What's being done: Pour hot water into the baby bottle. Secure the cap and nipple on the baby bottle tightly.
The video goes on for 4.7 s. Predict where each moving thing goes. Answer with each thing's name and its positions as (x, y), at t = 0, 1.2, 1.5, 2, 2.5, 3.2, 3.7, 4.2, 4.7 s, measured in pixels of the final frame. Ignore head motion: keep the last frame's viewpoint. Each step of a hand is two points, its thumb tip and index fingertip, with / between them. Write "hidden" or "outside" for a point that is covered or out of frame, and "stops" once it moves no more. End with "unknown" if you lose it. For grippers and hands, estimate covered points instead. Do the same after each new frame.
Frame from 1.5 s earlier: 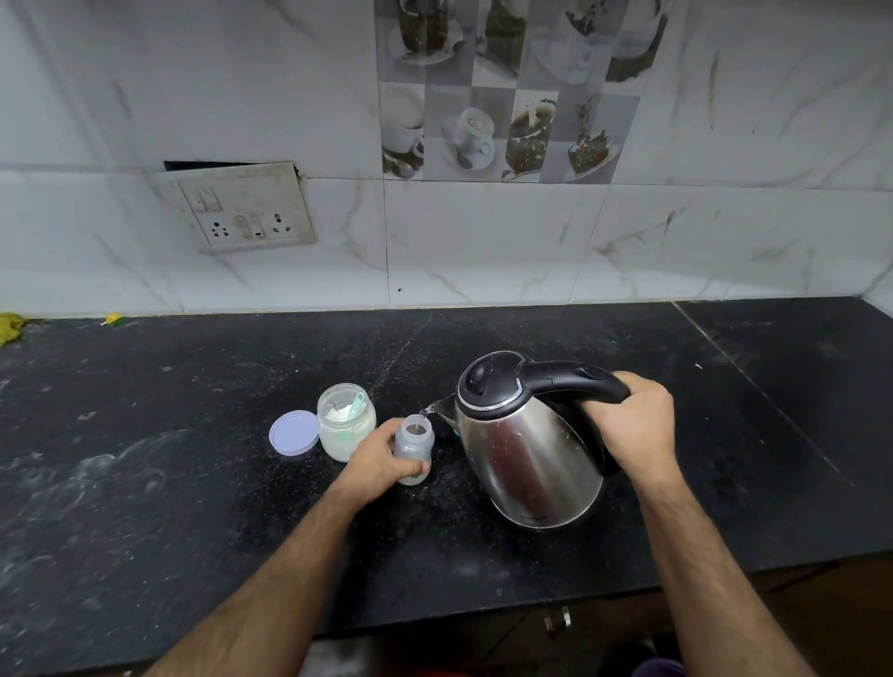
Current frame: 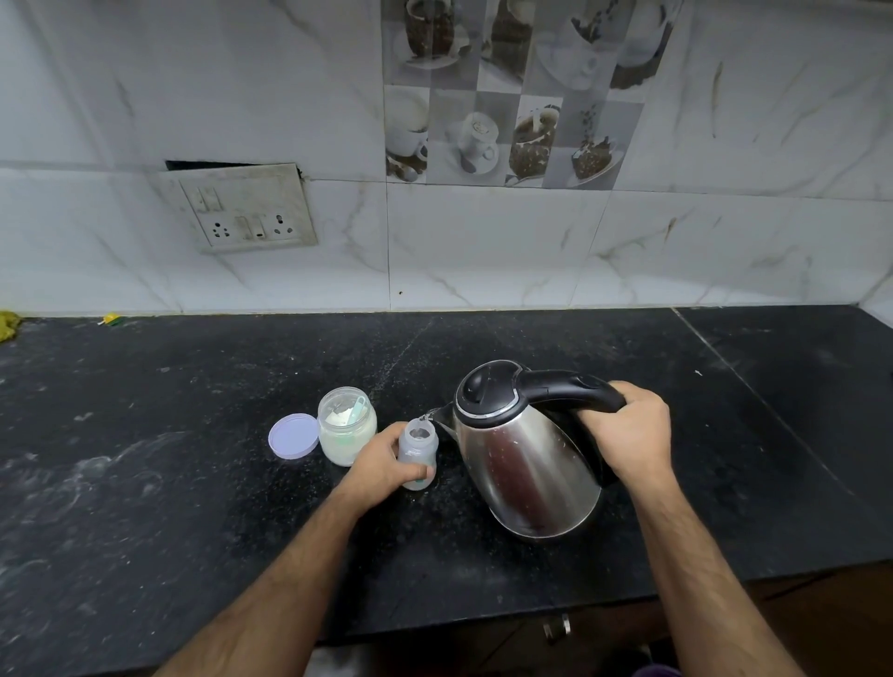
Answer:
steel electric kettle: (526, 455) (493, 354) (452, 310) (434, 326) (429, 338) stops
translucent baby bottle: (419, 456) (415, 459) (420, 451) (421, 440) (415, 446) (400, 455) (407, 479) (425, 486) (421, 492)
teal ring with nipple: hidden hidden (467, 425) (467, 425) (467, 425) (467, 425) (464, 424) (470, 439) (434, 465)
left hand: (432, 478)/(425, 439) (429, 478)/(418, 444) (432, 472)/(422, 435) (437, 457)/(422, 425) (426, 466)/(415, 431) (418, 475)/(404, 438) (417, 504)/(410, 460) (440, 504)/(432, 466) (443, 508)/(432, 469)
right hand: (580, 407)/(589, 414) (566, 338)/(576, 334) (511, 290)/(519, 278) (479, 312)/(484, 297) (474, 327)/(478, 309) (470, 426)/(480, 416) (452, 436)/(475, 425) (466, 459)/(471, 437) (434, 489)/(429, 456)

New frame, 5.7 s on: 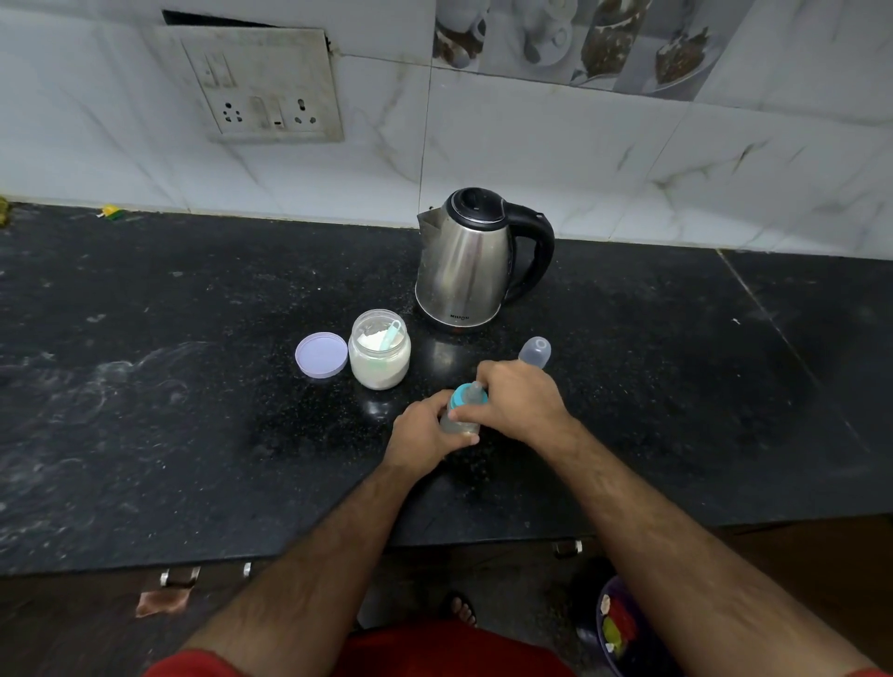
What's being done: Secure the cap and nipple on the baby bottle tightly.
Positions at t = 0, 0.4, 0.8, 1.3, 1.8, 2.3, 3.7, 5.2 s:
clear plastic bottle cap: (536, 352) (536, 352) (536, 352) (536, 352) (536, 352) (536, 352) (535, 352) (474, 388)
left hand: (478, 440)/(469, 400) (478, 440)/(466, 399) (478, 440)/(467, 401) (478, 439)/(468, 404) (473, 426)/(472, 408) (477, 428)/(471, 411) (470, 442)/(450, 392) (464, 436)/(455, 404)
right hand: (451, 411)/(483, 392) (466, 419)/(471, 393) (464, 421)/(462, 392) (458, 422)/(453, 389) (449, 409)/(467, 392) (453, 414)/(460, 385) (530, 361)/(545, 337) (468, 414)/(471, 370)

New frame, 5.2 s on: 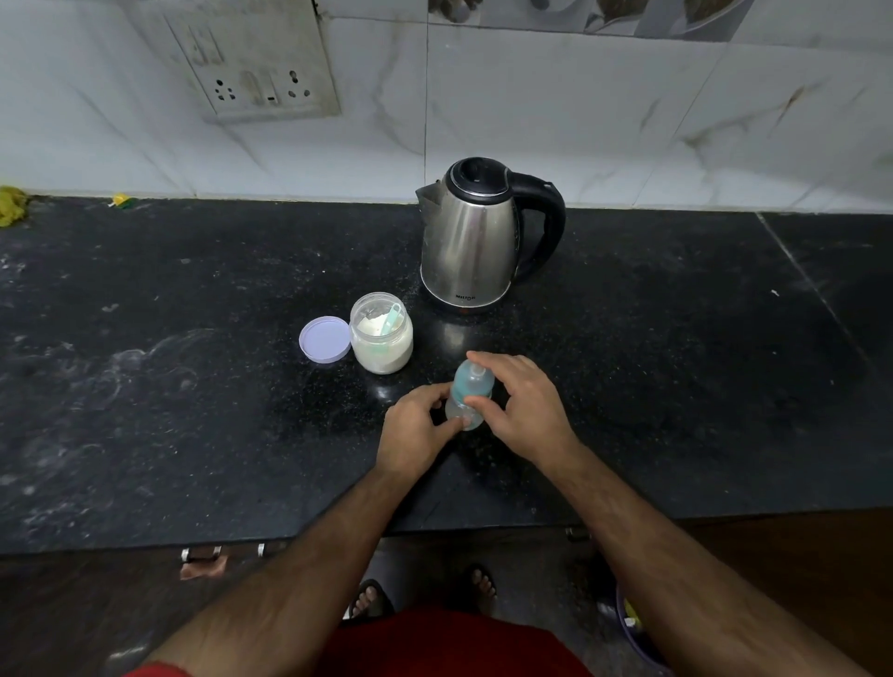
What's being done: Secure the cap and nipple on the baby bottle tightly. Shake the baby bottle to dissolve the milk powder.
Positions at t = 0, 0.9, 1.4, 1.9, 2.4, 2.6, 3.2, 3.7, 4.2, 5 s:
translucent baby bottle: (463, 412) (475, 415) (575, 385) (597, 377) (548, 429) (603, 371) (620, 381) (577, 456) (612, 411) (594, 464)
teal ring with nipple: (472, 387) (489, 387) (618, 334) (660, 323) (589, 355) (672, 311) (697, 326) (620, 374) (680, 342) (636, 372)
clear plastic bottle cap: (476, 373) (497, 371) (638, 315) (687, 303) (608, 329) (698, 296) (722, 309) (640, 345) (706, 325) (658, 344)
left hand: (468, 422)/(458, 389) (435, 459)/(413, 413) (443, 462)/(413, 408) (440, 458)/(413, 409) stops
right hand: (469, 400)/(472, 355) (462, 410)/(499, 357) (604, 342)/(661, 293) (636, 336)/(692, 289) (583, 373)/(623, 303) (654, 327)/(696, 285) (681, 346)/(712, 293) (614, 397)/(641, 310) (674, 357)/(693, 304) (634, 399)/(652, 309)

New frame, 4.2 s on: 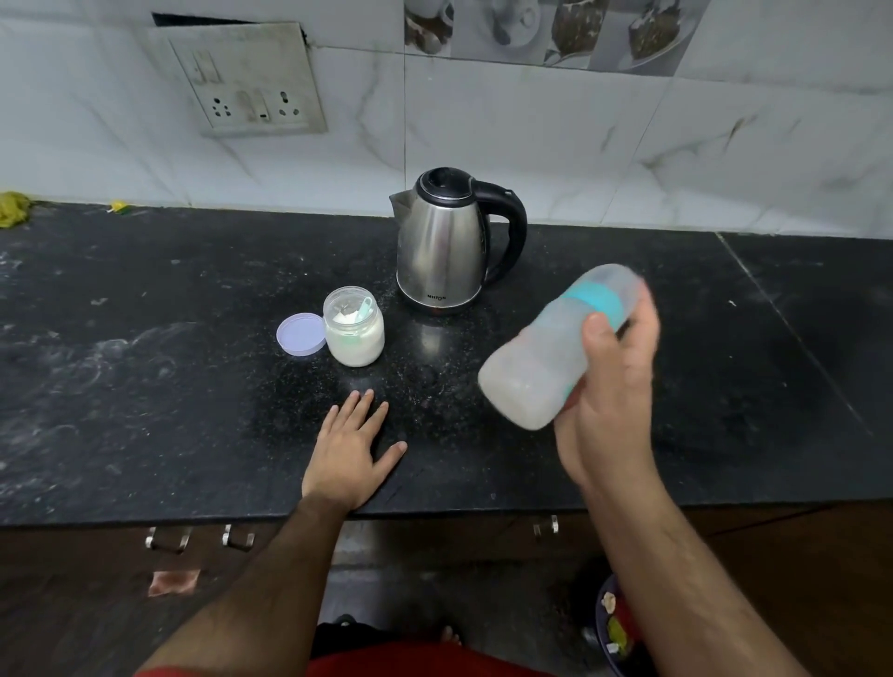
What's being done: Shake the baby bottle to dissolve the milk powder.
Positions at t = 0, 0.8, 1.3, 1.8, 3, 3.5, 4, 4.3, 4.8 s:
translucent baby bottle: (539, 367) (517, 407) (557, 358) (517, 411) (553, 381) (542, 412) (560, 382) (574, 371) (518, 420)
teal ring with nipple: (594, 303) (551, 324) (621, 298) (562, 335) (610, 314) (579, 331) (614, 313) (634, 308) (554, 338)
clear plastic bottle cap: (611, 283) (563, 293) (638, 281) (576, 304) (630, 294) (593, 300) (630, 295) (651, 293) (566, 307)
right hand: (581, 308)/(611, 275) (539, 336)/(571, 276) (602, 308)/(628, 271) (542, 352)/(591, 283) (602, 324)/(629, 282) (567, 343)/(598, 286) (611, 319)/(624, 284) (630, 316)/(638, 282) (546, 355)/(573, 288)

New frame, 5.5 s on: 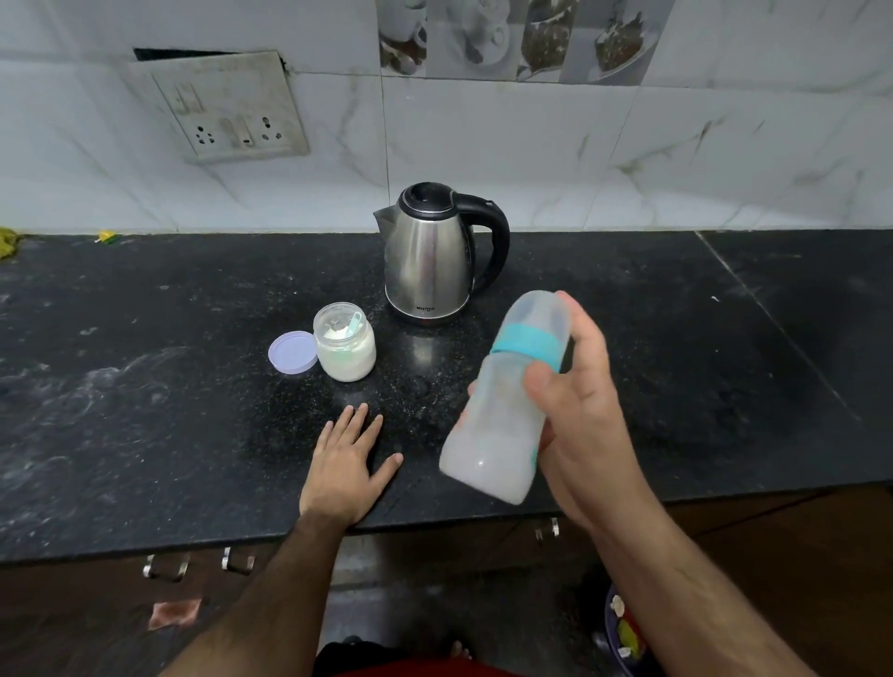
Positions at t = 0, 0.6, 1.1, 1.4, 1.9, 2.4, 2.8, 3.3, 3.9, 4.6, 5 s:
translucent baby bottle: (498, 430) (493, 427) (534, 378) (514, 410) (520, 396) (523, 409) (545, 382) (517, 408) (548, 373) (529, 379) (533, 394)
teal ring with nipple: (529, 345) (533, 348) (590, 317) (555, 335) (570, 319) (560, 329) (599, 311) (560, 327) (608, 313) (586, 307) (577, 312)
clear plastic bottle cap: (539, 311) (545, 318) (607, 301) (567, 308) (584, 298) (570, 299) (615, 291) (574, 302) (625, 297) (604, 287) (590, 288)
right hand: (520, 361)/(547, 293) (526, 365)/(563, 297) (577, 325)/(602, 288) (543, 342)/(569, 294) (562, 335)/(584, 284) (549, 338)/(573, 284) (592, 313)/(605, 283) (558, 339)/(577, 289) (599, 319)/(608, 286) (576, 325)/(586, 278) (580, 333)/(586, 277)

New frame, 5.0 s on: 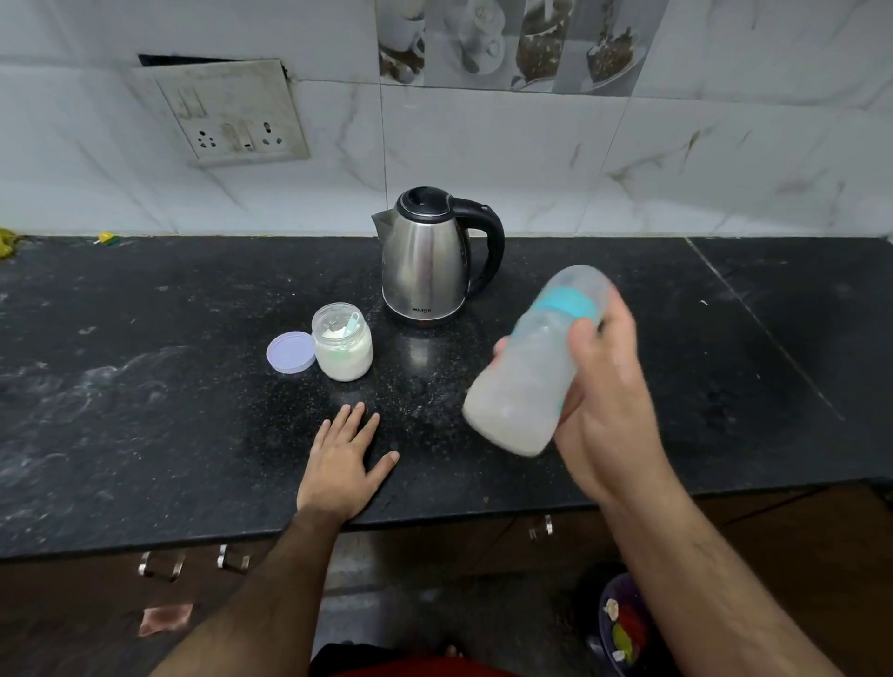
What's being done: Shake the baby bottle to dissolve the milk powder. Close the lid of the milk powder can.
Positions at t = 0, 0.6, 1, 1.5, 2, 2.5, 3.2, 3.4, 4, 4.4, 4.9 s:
translucent baby bottle: (525, 385) (535, 369) (507, 394) (476, 394) (410, 351) (398, 349) (463, 345) (461, 339) stops
teal ring with nipple: (567, 307) (591, 309) (544, 327) (489, 337) (407, 290) (392, 290) (466, 316) (462, 313) stops
clear plastic bottle cap: (579, 283) (608, 291) (558, 299) (493, 306) (405, 261) (388, 261) (471, 296) (465, 293) stops
left hand: (393, 450)/(372, 412) (393, 451)/(372, 411) (394, 443)/(373, 413) (430, 361)/(440, 350) (394, 333)/(408, 316) (380, 334)/(395, 313) (466, 343)/(469, 310) (461, 337)/(462, 310) (447, 349)/(447, 335) (360, 388)/(364, 384) (304, 357)/(276, 313)
right hand: (568, 324)/(576, 275) (578, 317)/(600, 276) (524, 341)/(586, 278) (474, 366)/(483, 320) (417, 308)/(410, 293) (411, 327)/(405, 293) (474, 340)/(472, 309) (472, 331)/(469, 303) (491, 346)/(485, 334) (418, 373)/(412, 367) (340, 380)/(380, 315)

